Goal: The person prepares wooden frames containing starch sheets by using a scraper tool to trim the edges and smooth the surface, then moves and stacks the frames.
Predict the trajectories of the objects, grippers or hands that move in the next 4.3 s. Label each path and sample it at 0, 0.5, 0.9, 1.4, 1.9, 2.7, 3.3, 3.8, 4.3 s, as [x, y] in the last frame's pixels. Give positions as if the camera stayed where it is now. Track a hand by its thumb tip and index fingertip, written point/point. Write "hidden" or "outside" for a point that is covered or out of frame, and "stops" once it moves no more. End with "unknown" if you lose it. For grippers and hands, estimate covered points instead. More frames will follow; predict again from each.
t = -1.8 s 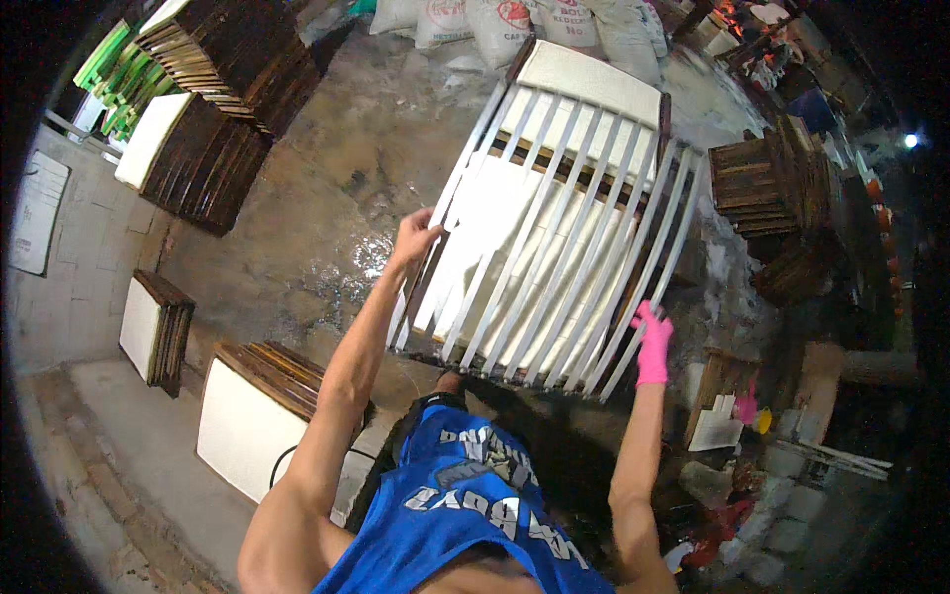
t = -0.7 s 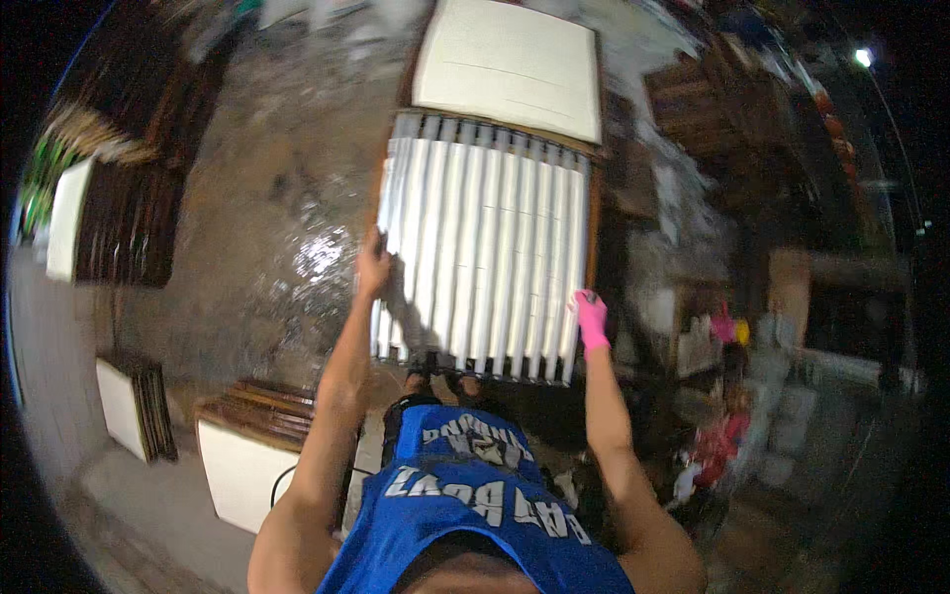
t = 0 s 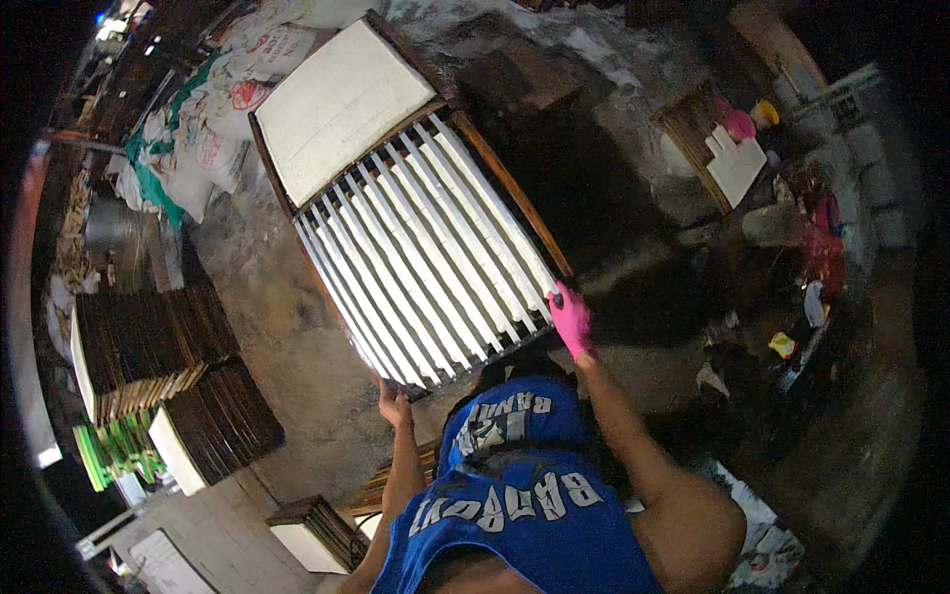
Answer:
metal slatted cutting grid: [423, 255] [427, 260] [415, 263] [393, 268] [385, 259] [405, 257] [409, 255] [414, 260] [419, 256]
dark-handled knife: [558, 300] [560, 295] [456, 273] [328, 249] [337, 238] [384, 292] [392, 278] [368, 206] [381, 183]
left hand: [399, 392]/[382, 373] [397, 389]/[384, 374] [358, 328]/[344, 319] [354, 300]/[342, 289] [351, 302]/[339, 290] [354, 308]/[337, 294] stops
right hand: [550, 295]/[558, 283] [550, 294]/[559, 280] [513, 236]/[509, 194] [323, 256]/[321, 240] [337, 248]/[331, 230] [382, 298]/[373, 279] [390, 287]/[383, 268] [364, 215]/[362, 199] [380, 193]/[375, 177]

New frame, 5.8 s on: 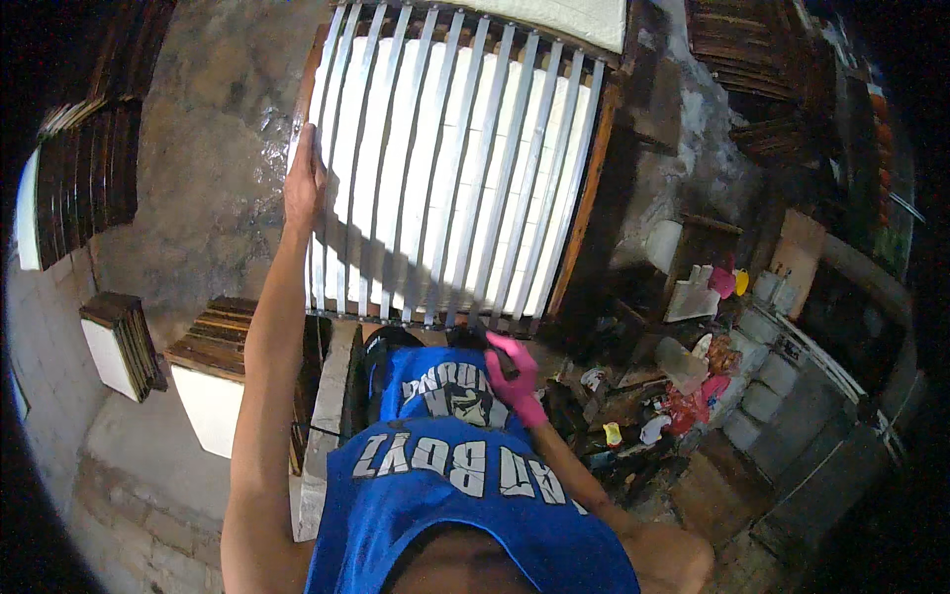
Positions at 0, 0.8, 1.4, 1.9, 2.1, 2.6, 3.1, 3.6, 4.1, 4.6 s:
metal slatted cutting grid: [448, 163] [447, 168] [438, 179] [338, 275] [204, 403] [62, 396] [100, 258] [141, 169] [178, 32] hidden
dark-handled knife: [497, 353] [597, 188] [565, 315] [611, 334] [571, 331] hidden hidden hidden outside outside
left hand: [315, 156]/[308, 125] [317, 153]/[308, 125] [336, 151]/[311, 130] [162, 283]/[135, 290] unknown
right hand: [489, 346]/[493, 332] [585, 196]/[594, 180] [570, 340]/[572, 326] [593, 322]/[597, 309] [556, 325]/[553, 318] [486, 304]/[486, 306] [377, 294]/[387, 294] [296, 225]/[301, 230] outside outside

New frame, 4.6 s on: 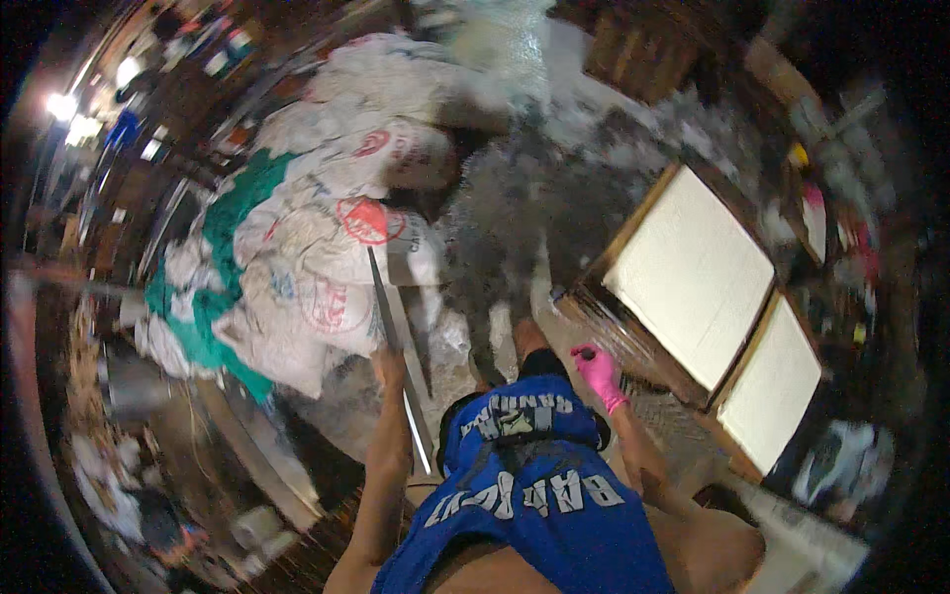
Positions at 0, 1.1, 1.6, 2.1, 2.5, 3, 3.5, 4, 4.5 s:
metal slatted cutting grid: [398, 356] [744, 71] [749, 235] [697, 264] [693, 272] [704, 264] [703, 256] [701, 265] [708, 264]
dark-handled knife: [586, 355] [759, 292] [675, 328] [628, 331] [617, 333] [641, 305] [582, 241] [583, 245] [617, 308]
left hand: [398, 348]/[387, 350] outside [782, 179]/[786, 189] [730, 216]/[743, 221] [723, 220]/[738, 226] [723, 202]/[737, 210] [693, 156]/[701, 160] [682, 154]/[690, 158] [713, 186]/[723, 191]
right hand: [575, 358]/[573, 353] [751, 275]/[784, 283] [682, 312]/[684, 322] [637, 322]/[633, 334] [627, 326]/[621, 338] [649, 297]/[644, 316] [616, 246]/[615, 265] [611, 253]/[613, 272] [626, 298]/[626, 318]

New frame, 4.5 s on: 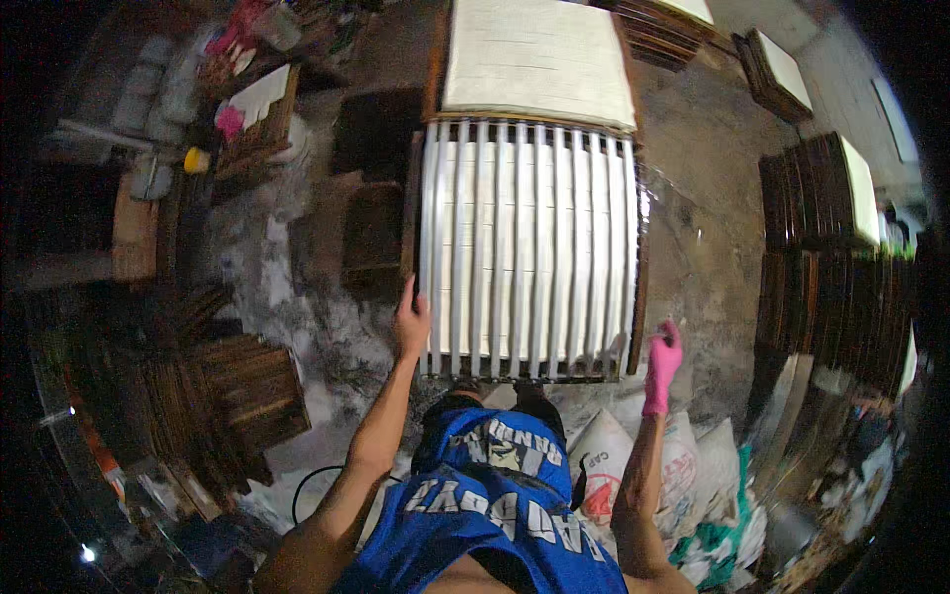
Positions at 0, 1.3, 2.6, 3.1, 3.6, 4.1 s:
dark-handled knife: [668, 339] [488, 142] [525, 146] [555, 175] [591, 276] [577, 396]
left hand: [423, 295]/[414, 275] [439, 249]/[434, 222] [441, 233]/[433, 212] stops
right hand: [655, 336]/[663, 320] [477, 143]/[486, 136] [512, 145]/[520, 138] [547, 181]/[553, 168] [587, 288]/[589, 274] [570, 393]/[568, 378]

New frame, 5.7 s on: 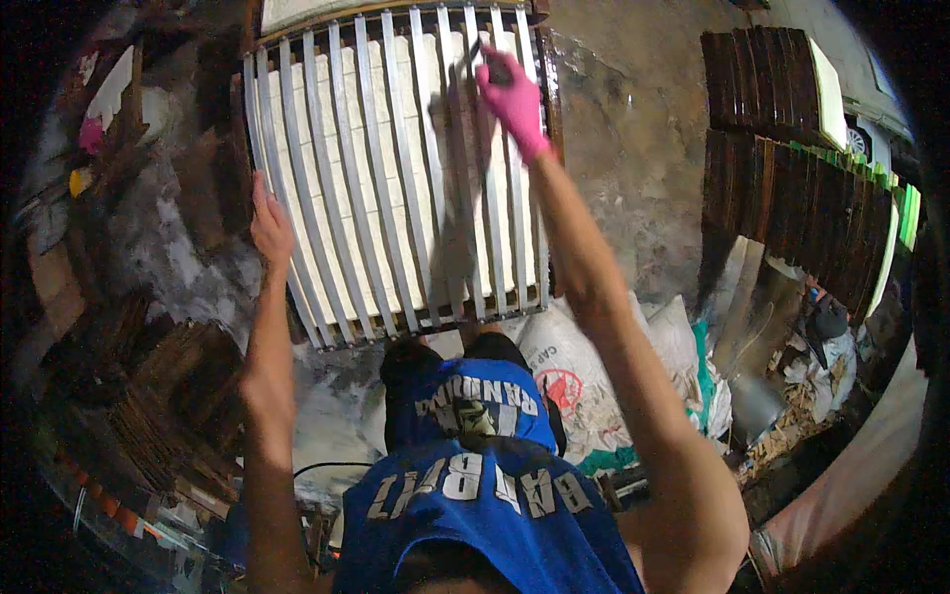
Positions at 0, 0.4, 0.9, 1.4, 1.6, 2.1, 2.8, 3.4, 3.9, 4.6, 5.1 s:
metal slatted cutting grid: [398, 175] [399, 175] [399, 168] [394, 182] [369, 352] [402, 341] [421, 301] [428, 302] hidden hidden hidden
dark-handled knife: [496, 67] [555, 109] [569, 322] [670, 243] [618, 311] [475, 299] [504, 307] [587, 372] [669, 242] [714, 158] [738, 101]
left hand: [271, 196]/[260, 172] [278, 195]/[260, 175] [289, 181]/[254, 166] [272, 270]/[237, 268] [282, 382]/[271, 375] [372, 360]/[350, 354] [388, 352]/[383, 343] [577, 289]/[571, 275] [601, 209]/[590, 206] [667, 76]/[661, 77] outside
right hand: [484, 89]/[491, 71] [545, 127]/[551, 105] [580, 321]/[578, 309] [682, 347]/[746, 347] [544, 499]/[541, 549] [420, 350]/[413, 339] [470, 334]/[471, 325] [615, 373]/[610, 373] [689, 251]/[686, 251] [708, 230]/[704, 235] [770, 86]/[762, 87]

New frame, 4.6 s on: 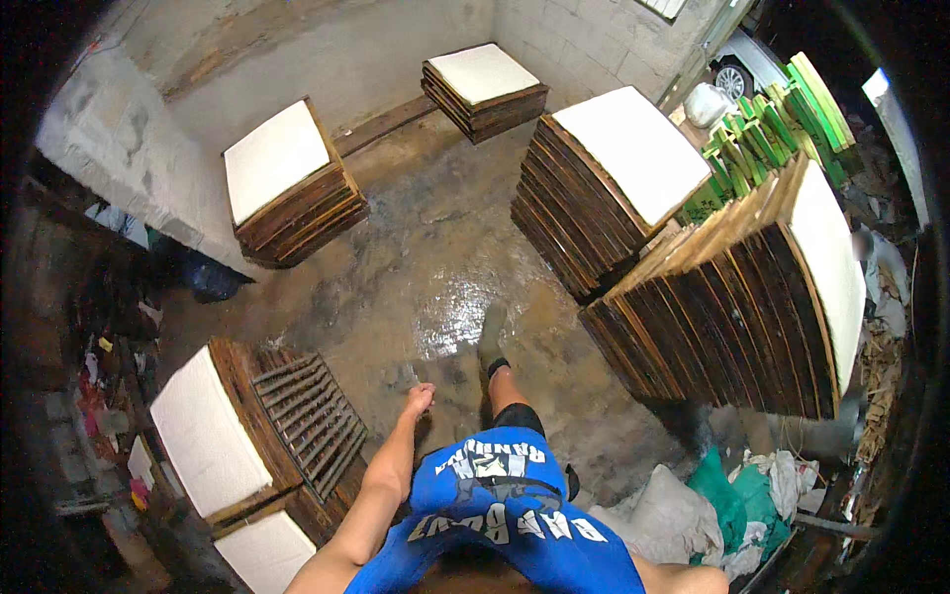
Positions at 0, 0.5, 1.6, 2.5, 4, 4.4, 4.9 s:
dark-handled knife: [566, 377] [556, 260] [534, 100] [336, 273] stops
wooden frame with white starch sheet: [482, 73] [482, 73] [482, 73] [476, 78] [290, 115] [208, 250] [195, 385]
left hand: [433, 388]/[434, 387] [401, 248]/[403, 253] [449, 82]/[448, 90] [437, 102]/[442, 112] [258, 189]/[279, 196] [222, 354]/[255, 350] [248, 479]/[276, 464]
right hand: [573, 476]/[572, 482] [553, 253]/[548, 265] [532, 102]/[539, 97] [534, 78]/[534, 86] [318, 58]/[321, 71] [232, 163]/[241, 177] [192, 274]/[208, 275]

